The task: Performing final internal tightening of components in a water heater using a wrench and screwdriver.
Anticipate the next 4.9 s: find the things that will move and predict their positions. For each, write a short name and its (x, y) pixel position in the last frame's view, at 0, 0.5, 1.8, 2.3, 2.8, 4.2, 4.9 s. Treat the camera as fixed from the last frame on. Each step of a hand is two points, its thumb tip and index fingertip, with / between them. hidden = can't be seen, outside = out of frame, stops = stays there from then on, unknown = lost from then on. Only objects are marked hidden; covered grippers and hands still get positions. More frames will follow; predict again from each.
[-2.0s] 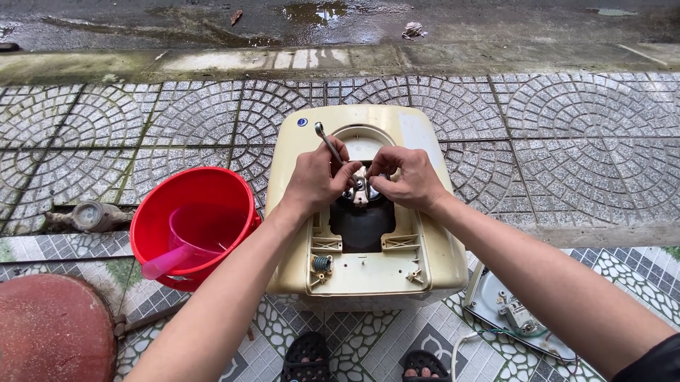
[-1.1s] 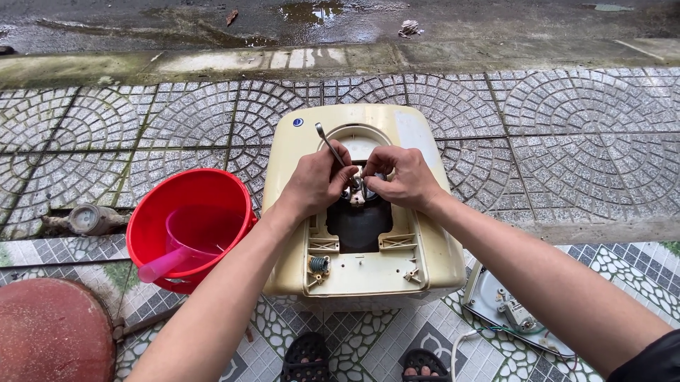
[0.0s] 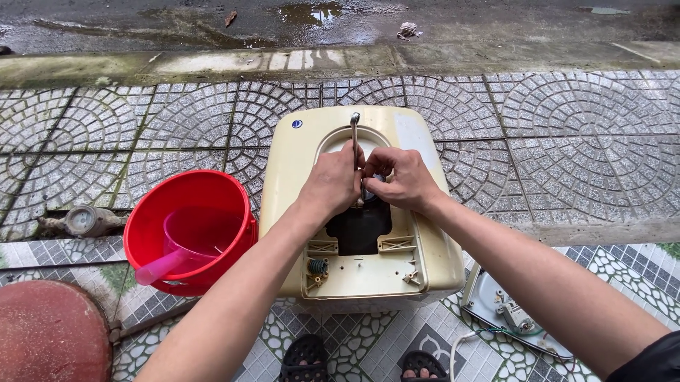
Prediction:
silver combination wrench: (356, 155) (363, 158) (298, 137) (300, 139) (342, 134) (322, 186) (228, 275)
gray thermostat with wires: (515, 316) (515, 316) (520, 293) (519, 133) hidden outside outside
left hand: (359, 170)/(360, 167) (362, 170)/(368, 172) (322, 140)/(316, 139) (309, 133)/(317, 138) (342, 140)/(360, 158) (355, 220)/(339, 218) (278, 290)/(262, 291)
right hand: (366, 181)/(369, 177) (383, 155)/(383, 153) (513, 309)/(531, 294) (477, 187)/(474, 121) (423, 256)/(407, 167) (403, 268)/(451, 209) (416, 308)/(458, 240)

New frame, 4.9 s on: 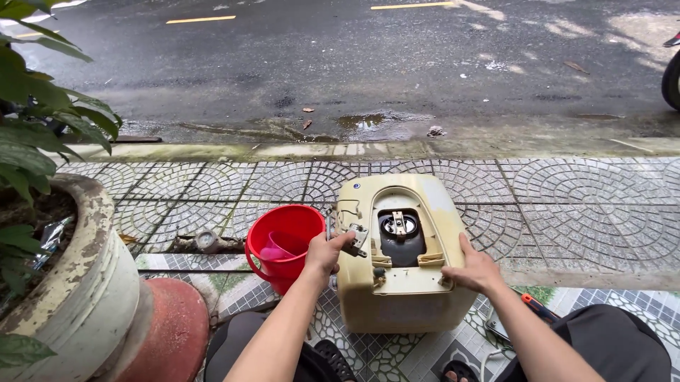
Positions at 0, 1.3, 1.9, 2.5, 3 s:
silver combination wrench: (328, 229) (389, 261) (346, 255) (354, 239) (353, 236)
gray thermostat with wires: (354, 239) (409, 270) (406, 267) (399, 254) (398, 252)
left hand: (354, 238)/(343, 244) (403, 276)/(397, 279) (360, 268)/(352, 264) (365, 247)/(351, 249) (363, 246)/(352, 250)
right hand: (432, 266)/(459, 235) (415, 289)/(410, 269) (409, 287)/(410, 260) (402, 272)/(408, 254) (397, 269)/(405, 258)

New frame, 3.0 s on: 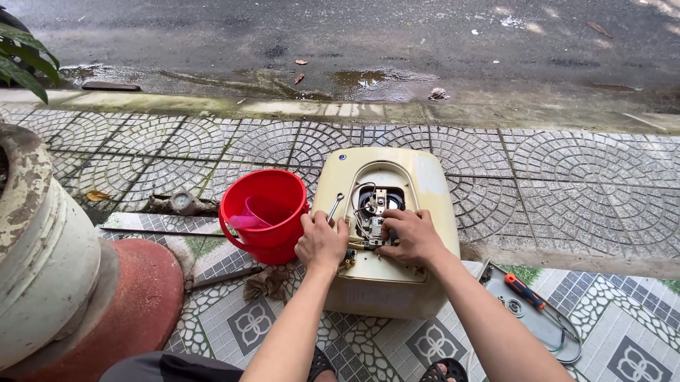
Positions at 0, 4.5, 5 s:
silver combination wrench: (331, 211) (444, 226) (460, 226)
right hand: (377, 251)/(387, 239) (431, 197)/(431, 214) (444, 196)/(446, 211)

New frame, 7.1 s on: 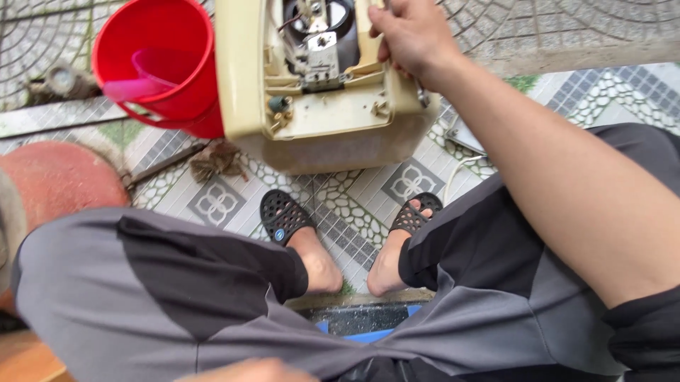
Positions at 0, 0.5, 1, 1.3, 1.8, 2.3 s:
silver combination wrench: (409, 69) (405, 36) (542, 75) (572, 145) (553, 136) (587, 117)
orange and dark blue screwdriver: (517, 107) (517, 107) (517, 107) (517, 107) (520, 110) (568, 46)
right hand: (371, 10)/(371, 39) (360, 20)/(374, 36) (522, 82)/(541, 98) (556, 147)/(569, 161) (541, 133)/(548, 140) (586, 88)/(575, 109)

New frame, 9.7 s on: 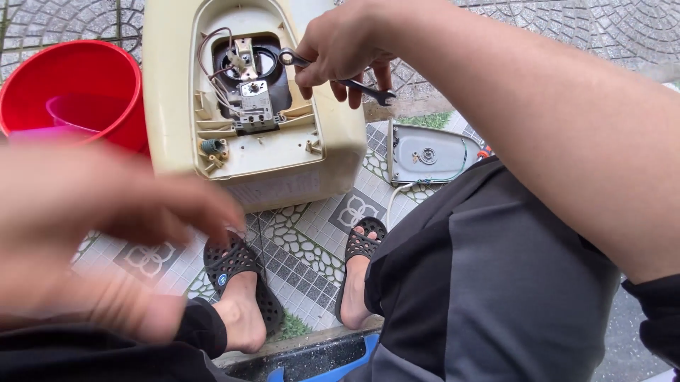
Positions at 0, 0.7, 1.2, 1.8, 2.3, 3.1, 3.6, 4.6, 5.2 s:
silver combination wrench: (338, 77) (330, 81) (277, 33) (261, 24) (227, 13) hidden hidden hidden hidden
orange and dark blue screwdriver: (484, 153) (484, 153) (484, 153) (497, 146) (488, 141) outside outside outside outside
right hand: (305, 85)/(318, 98) (284, 46)/(299, 71) (455, 71)/(460, 73) (469, 167)/(477, 169) (484, 140)/(481, 139) (265, 68)/(257, 55) (270, 105)/(271, 93) (269, 105)/(256, 95) (269, 110)/(262, 90)

